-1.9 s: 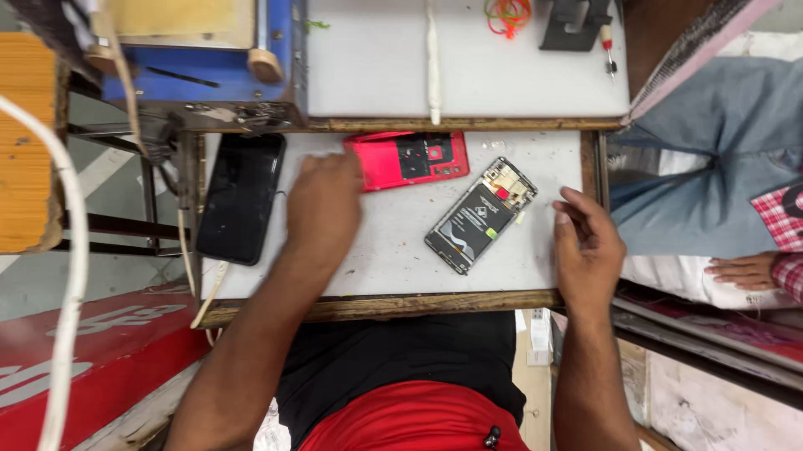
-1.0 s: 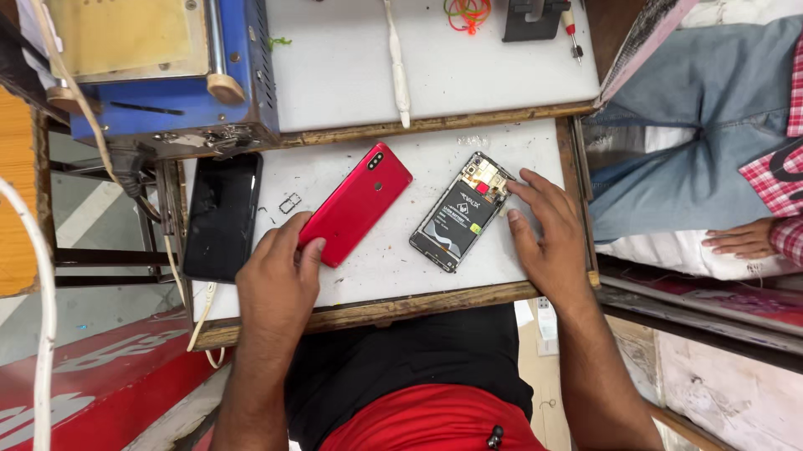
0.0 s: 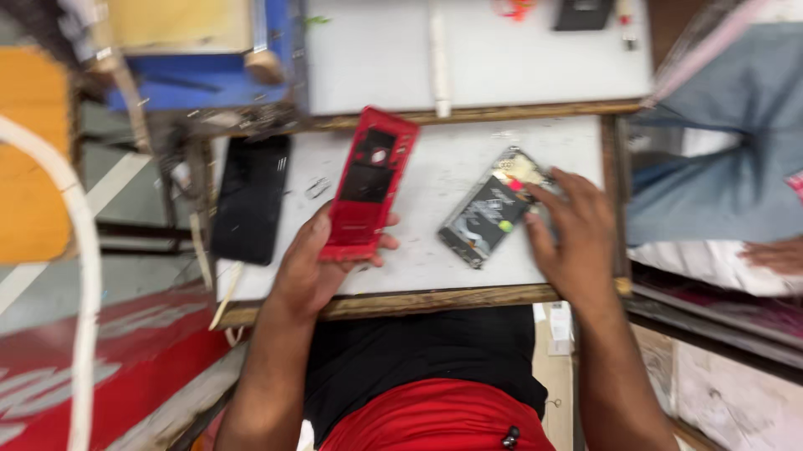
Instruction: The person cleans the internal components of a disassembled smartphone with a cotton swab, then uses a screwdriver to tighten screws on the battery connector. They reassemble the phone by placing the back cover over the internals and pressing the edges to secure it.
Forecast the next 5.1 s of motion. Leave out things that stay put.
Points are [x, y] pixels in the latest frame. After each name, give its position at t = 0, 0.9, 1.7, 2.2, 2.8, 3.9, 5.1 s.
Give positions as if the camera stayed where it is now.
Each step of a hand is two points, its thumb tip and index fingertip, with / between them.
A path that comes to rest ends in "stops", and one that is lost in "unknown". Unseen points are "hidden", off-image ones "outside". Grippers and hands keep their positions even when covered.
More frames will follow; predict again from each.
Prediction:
red phone back cover: [369, 185] hidden [470, 226] [426, 215] [396, 188] [387, 202] [419, 195]
left hand: [319, 214]/[370, 198] [348, 398]/[443, 382] [446, 280]/[453, 234] [396, 260]/[423, 217] [353, 225]/[402, 197] [335, 234]/[401, 206] [406, 253]/[411, 200]
right hand: [530, 217]/[531, 186] [542, 216]/[559, 174] [544, 208]/[566, 170] [530, 196]/[550, 152] [522, 210]/[559, 151] [514, 207]/[541, 154] [515, 212]/[527, 165]

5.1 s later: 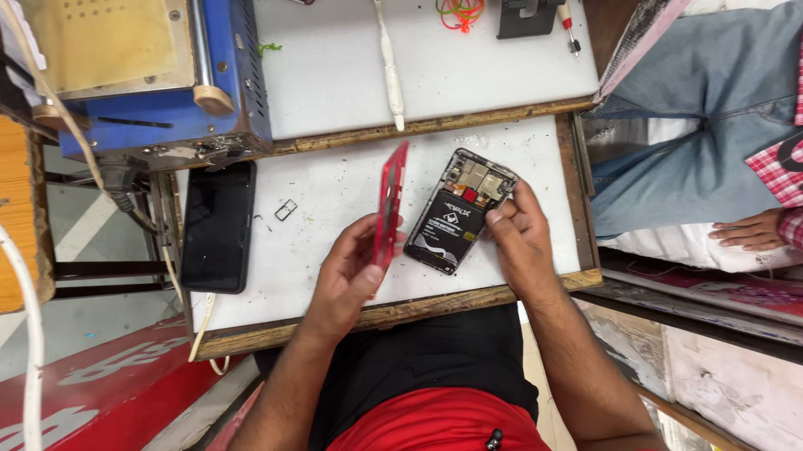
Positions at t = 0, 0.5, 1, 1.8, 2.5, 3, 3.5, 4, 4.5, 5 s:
red phone back cover: [390, 208] [463, 209] [454, 209] [461, 210] [462, 229] [456, 225] [395, 193] [521, 233] [516, 254] [514, 269]
opened smartphone body: [460, 212] [510, 173] [483, 216] [487, 224] [472, 250] [471, 248] [455, 215] stops
white toothbrush: [389, 59] [389, 59] [389, 59] [389, 59] [389, 59] [389, 59] [389, 59] [389, 59] [388, 98] [458, 230]
left hand: [381, 266]/[384, 213] [460, 265]/[439, 204] [448, 263]/[431, 202] [457, 267]/[444, 208] [446, 272]/[440, 231] [459, 283]/[442, 207] [374, 213]/[375, 180] [469, 208]/[465, 203] [380, 38]/[353, 8] [421, 247]/[429, 221]
right hand: [487, 215]/[495, 168] [486, 219]/[496, 171] [483, 221]/[489, 172] [488, 226]/[501, 170] [493, 240]/[507, 198] [498, 214]/[497, 164] [517, 175]/[516, 136] [539, 204]/[540, 147] [573, 199]/[520, 173] [561, 207]/[493, 187]

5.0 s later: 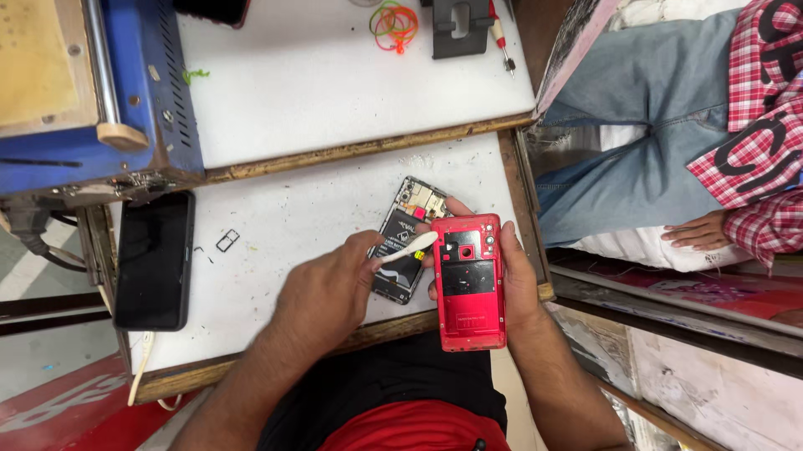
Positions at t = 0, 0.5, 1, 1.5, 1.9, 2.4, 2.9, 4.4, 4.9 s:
red phone back cover: [470, 282] [461, 248] [461, 250] [485, 245] [504, 224] [490, 223] [477, 240] [440, 259] [477, 190]
white toothbrush: [399, 253] [461, 243] [469, 261] [461, 271] [471, 286] [454, 238] [437, 194] [408, 178] [422, 219]
left hand: [377, 265]/[383, 239] [455, 300]/[463, 245] [455, 299]/[465, 246] [464, 308]/[473, 250] [450, 311]/[474, 260] [444, 292]/[464, 242] [444, 254]/[455, 201] [394, 212]/[396, 168] [405, 261]/[422, 205]
right hand: [511, 220]/[448, 200] [523, 219]/[477, 171] [523, 216]/[474, 174] [559, 215]/[515, 158] [590, 197]/[554, 140] [573, 192]/[534, 140] [551, 192]/[501, 153] [479, 226]/[415, 213] [505, 176]/[452, 134]

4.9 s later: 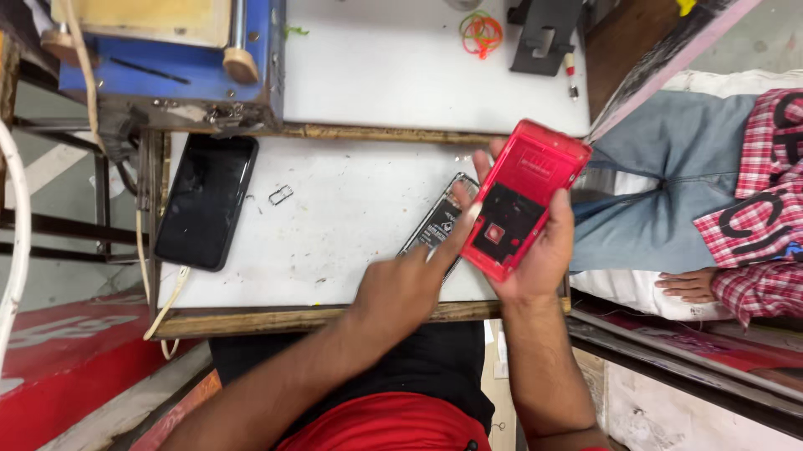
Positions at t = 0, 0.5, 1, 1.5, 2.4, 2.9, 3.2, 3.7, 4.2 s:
red phone back cover: [524, 200] [541, 198] [565, 214] [575, 214] [559, 214] [485, 224] [468, 186] stops
opened smartphone body: [439, 228] [439, 228] [439, 228] [439, 228] [450, 227] [404, 236] stops
white toothbrush: [469, 217] [472, 216] [478, 238] [486, 255] [446, 69] stops
left hand: [433, 256]/[467, 205] [425, 275]/[458, 229] [453, 283]/[468, 244] [447, 296]/[478, 261] [443, 289]/[442, 235] [380, 274]/[388, 220] [395, 273]/[404, 230] [401, 276]/[427, 255] [401, 280]/[426, 260]
right hand: [558, 191]/[510, 145] [596, 195]/[546, 142] [620, 226]/[583, 163] [635, 229]/[587, 164] [547, 235]/[570, 212] [506, 236]/[506, 211] [497, 207]/[507, 183] [504, 223]/[520, 194] [504, 225]/[517, 197]

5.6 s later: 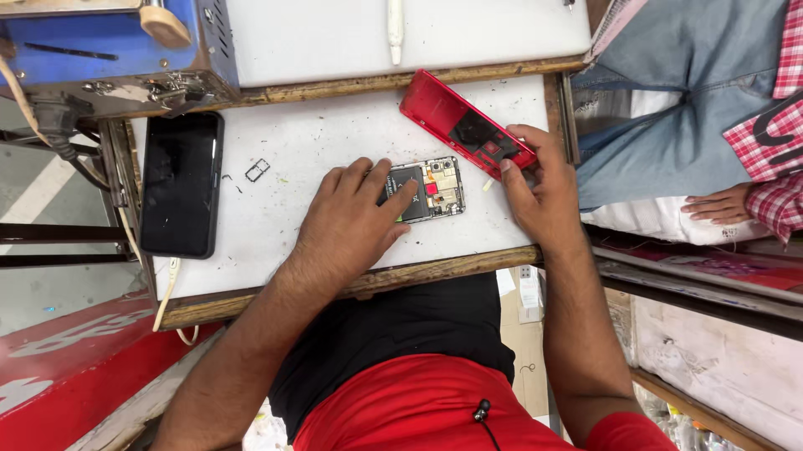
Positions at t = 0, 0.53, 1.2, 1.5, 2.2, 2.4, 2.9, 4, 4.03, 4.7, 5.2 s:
red phone back cover: [468, 125] [437, 149] [429, 149] [429, 146] [417, 148] [413, 149] [410, 149] [411, 161] [412, 161] [414, 158] [427, 136]
left hand: [402, 234]/[408, 183] [408, 235]/[408, 192] [410, 237]/[411, 195] [408, 236]/[408, 194] [420, 236]/[425, 214] [426, 234]/[420, 212] [419, 222]/[421, 214] [418, 248]/[424, 217] [417, 247]/[424, 216] [419, 243]/[416, 229] [401, 236]/[419, 214]
right hand: [504, 163]/[515, 130] [450, 230]/[440, 211] [446, 231]/[436, 209] [453, 228]/[440, 207] [443, 224]/[440, 208] [440, 225]/[438, 209] [437, 226]/[434, 209] [453, 232]/[442, 220] [454, 232]/[442, 221] [457, 231]/[445, 218] [485, 187]/[455, 184]

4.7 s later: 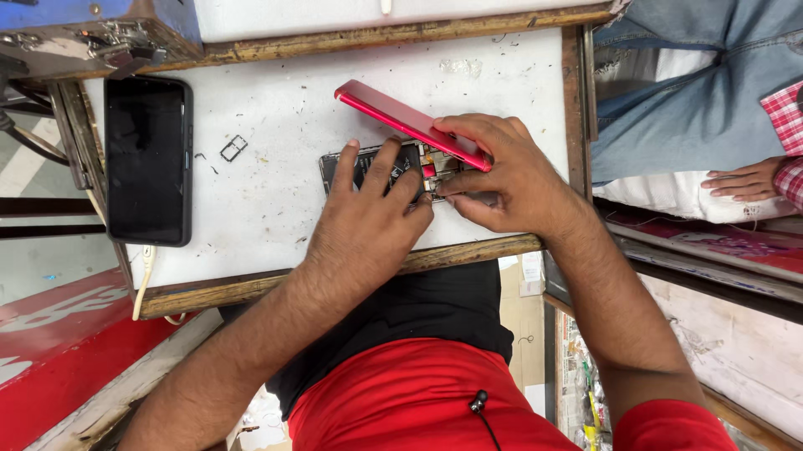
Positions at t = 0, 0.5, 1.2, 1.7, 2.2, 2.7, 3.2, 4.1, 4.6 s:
red phone back cover: [413, 125] [427, 99] [418, 131] [416, 123] [413, 113] [420, 118] [411, 83] [416, 120] [421, 175]
opened smartphone body: [388, 174] [395, 172] [395, 176] [396, 171] [409, 157] [424, 141] [414, 129] [419, 140] [424, 180]
left hand: [417, 219]/[414, 204] [398, 211]/[417, 187] [347, 153]/[350, 135] [402, 195]/[427, 157] [403, 178]/[426, 144] [403, 148]/[420, 117] [401, 142]/[416, 81] [404, 151]/[394, 97] [402, 190]/[407, 169]
right hand: [459, 207]/[446, 192] [491, 158]/[457, 155] [492, 143]/[464, 139] [493, 140]/[474, 141] [485, 123]/[496, 111] [491, 120]/[503, 78] [479, 106]/[429, 88] [469, 128]/[447, 105] [455, 180]/[452, 154]

